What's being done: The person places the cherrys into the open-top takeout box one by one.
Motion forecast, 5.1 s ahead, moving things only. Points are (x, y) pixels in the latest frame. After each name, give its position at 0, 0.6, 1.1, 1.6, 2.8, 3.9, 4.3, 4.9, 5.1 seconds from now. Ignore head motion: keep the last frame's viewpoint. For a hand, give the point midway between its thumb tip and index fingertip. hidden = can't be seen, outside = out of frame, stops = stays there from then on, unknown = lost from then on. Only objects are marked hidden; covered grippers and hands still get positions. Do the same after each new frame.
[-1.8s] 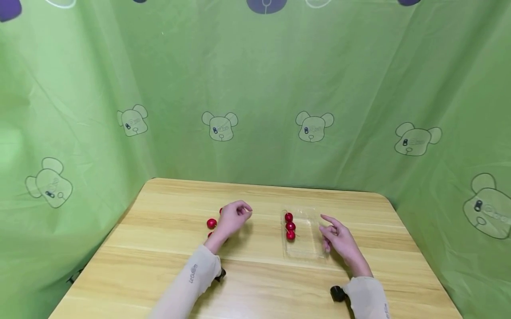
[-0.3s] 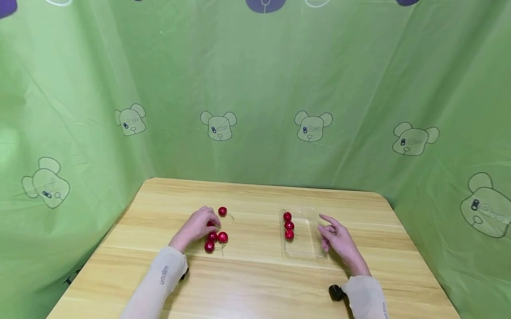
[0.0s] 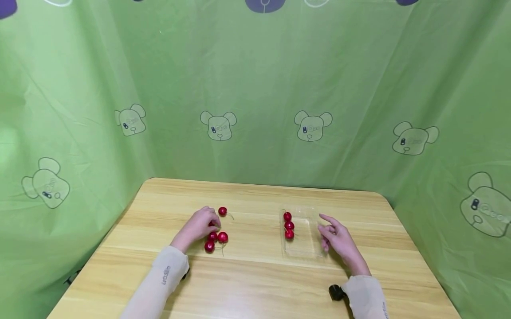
red cherry: (211, 223) (214, 221) (216, 220) (217, 217) (233, 215) (253, 220) (267, 224) (280, 230) (284, 232)
left hand: (233, 227) (233, 222) (229, 213) (227, 212) (240, 209) (259, 213) (273, 217) (287, 222) (291, 224)

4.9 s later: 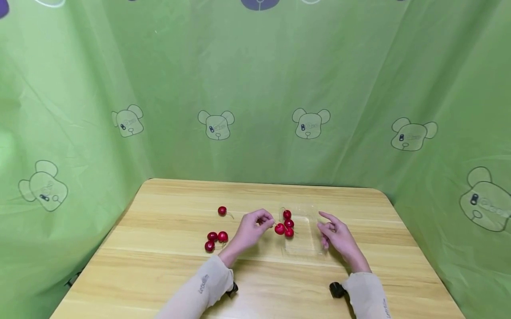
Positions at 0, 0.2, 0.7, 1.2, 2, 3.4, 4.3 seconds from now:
red cherry: (279, 229) (284, 231) (288, 233) (290, 236) (291, 239) stops
left hand: (286, 221) (290, 222) (296, 226) (299, 230) (296, 231) (289, 226) (236, 240)

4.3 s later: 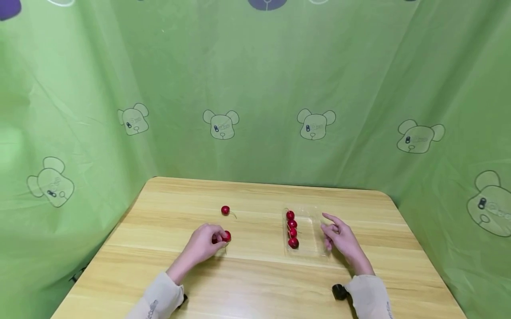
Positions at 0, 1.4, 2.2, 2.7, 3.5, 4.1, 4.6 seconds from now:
red cherry: hidden hidden (226, 239) (231, 236) (237, 237) (245, 232) (254, 228)
left hand: (239, 240) (239, 239) (242, 229) (246, 230) (251, 230) (256, 224) (264, 219)

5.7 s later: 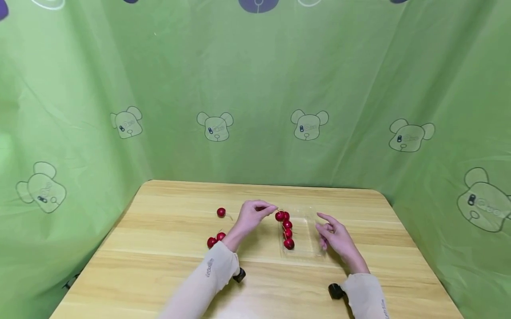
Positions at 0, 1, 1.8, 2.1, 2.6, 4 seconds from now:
red cherry: (280, 216) (292, 211) (293, 215) stops
left hand: (288, 207) (302, 203) (302, 207) (302, 208) (302, 209) (296, 206)

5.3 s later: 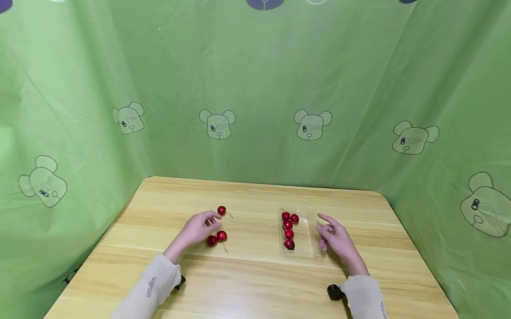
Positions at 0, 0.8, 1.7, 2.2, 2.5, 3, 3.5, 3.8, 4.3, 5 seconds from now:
red cherry: (212, 240) (212, 240) (217, 243) (227, 233) (230, 229) (231, 231) (233, 228) (232, 228) (237, 233) (253, 229)
left hand: (235, 221) (234, 229) (232, 230) (240, 221) (241, 219) (246, 216) (247, 217) (247, 218) (250, 221) (264, 219)

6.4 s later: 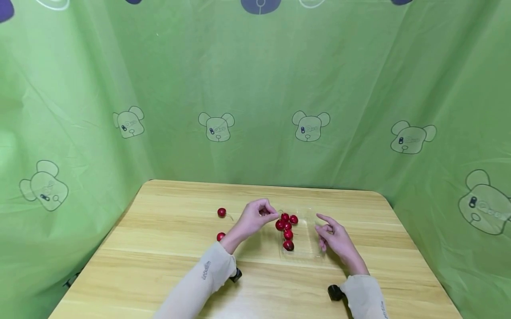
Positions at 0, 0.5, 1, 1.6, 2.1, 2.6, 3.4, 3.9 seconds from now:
red cherry: (280, 225) (287, 223) (292, 221) (293, 221) (294, 222) (293, 224) stops
left hand: (289, 215) (296, 214) (300, 211) (303, 212) (304, 213) stops

